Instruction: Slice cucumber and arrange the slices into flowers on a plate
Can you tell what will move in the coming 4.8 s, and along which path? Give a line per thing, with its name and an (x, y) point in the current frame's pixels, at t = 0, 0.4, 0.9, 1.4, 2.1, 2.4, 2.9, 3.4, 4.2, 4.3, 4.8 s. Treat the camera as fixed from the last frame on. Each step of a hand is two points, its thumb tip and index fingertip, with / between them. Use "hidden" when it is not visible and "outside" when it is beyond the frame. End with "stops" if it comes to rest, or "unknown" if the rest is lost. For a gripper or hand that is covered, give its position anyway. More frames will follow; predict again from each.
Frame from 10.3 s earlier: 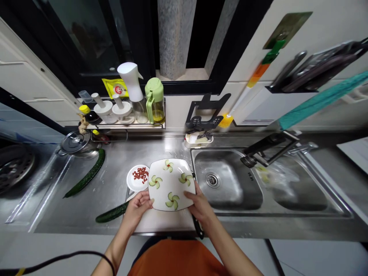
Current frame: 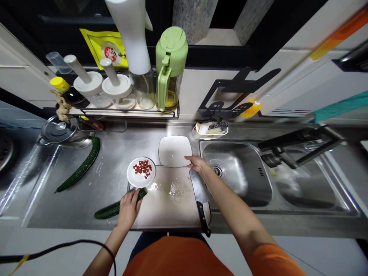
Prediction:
cucumber with a cut end: (120, 206) (120, 206) (120, 206) (137, 206) (155, 202) (156, 207) (159, 213) (158, 210) (159, 207) (158, 207) (164, 199)
black-handled kitchen knife: (200, 198) (200, 198) (200, 198) (197, 190) (200, 195) (191, 191) (187, 192) (186, 191) (180, 189) (181, 187) (185, 201)
left hand: (141, 199)/(140, 189) (141, 199)/(140, 189) (141, 199)/(139, 189) (156, 203)/(158, 190) (175, 197)/(176, 187) (174, 195)/(173, 185) (180, 208)/(183, 197) (174, 197)/(174, 186) (175, 196)/(179, 188) stops
right hand: (183, 157)/(184, 153) (183, 158)/(187, 158) (188, 167)/(191, 162) (196, 203)/(198, 195) (207, 217)/(203, 204) (200, 214)/(194, 200) (199, 212)/(190, 199) (198, 209)/(190, 199) (196, 204)/(187, 195) (196, 204)/(187, 195) (203, 222)/(192, 211)

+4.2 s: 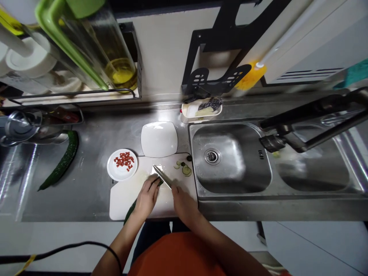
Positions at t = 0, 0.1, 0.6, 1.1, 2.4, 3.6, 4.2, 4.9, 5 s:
cucumber with a cut end: (138, 200) (137, 200) (145, 191) stops
black-handled kitchen knife: (165, 179) (166, 177) (169, 191) (169, 192) (168, 190) (166, 183) (166, 180) (169, 191) (169, 191)
right hand: (180, 194)/(173, 185) (180, 194)/(172, 184) (185, 213)/(176, 201) (185, 216)/(175, 203) (184, 211)/(174, 203) (180, 203)/(172, 200) (178, 201)/(171, 197) (185, 216)/(175, 205) (185, 215)/(175, 205)

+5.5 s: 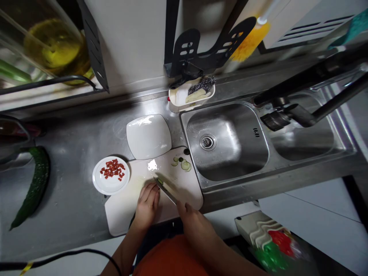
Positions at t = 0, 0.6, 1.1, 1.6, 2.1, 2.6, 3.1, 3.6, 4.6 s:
right hand: (191, 214)/(177, 205) (184, 208)/(175, 204) (181, 203)/(174, 200) (193, 219)/(179, 208) (194, 221)/(180, 210) (194, 218)/(180, 210) (189, 213)/(177, 208) (184, 209)/(175, 205) (189, 209)/(179, 202)

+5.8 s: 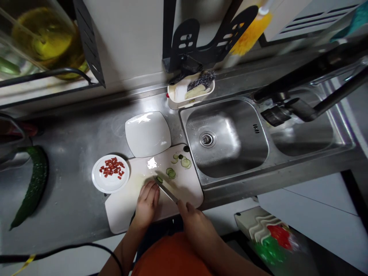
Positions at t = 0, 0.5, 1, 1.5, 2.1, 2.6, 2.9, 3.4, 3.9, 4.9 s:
black-handled kitchen knife: (169, 191) (167, 189) (165, 187) (162, 182) (167, 187) (170, 192) (170, 192) (167, 189) (164, 185) (169, 192)
right hand: (191, 214)/(178, 206) (189, 209)/(177, 205) (185, 207)/(175, 203) (179, 200)/(171, 198) (187, 208)/(177, 203) (192, 216)/(179, 208) (191, 215)/(180, 210) (188, 210)/(177, 205) (183, 205)/(174, 202) (190, 214)/(179, 205)

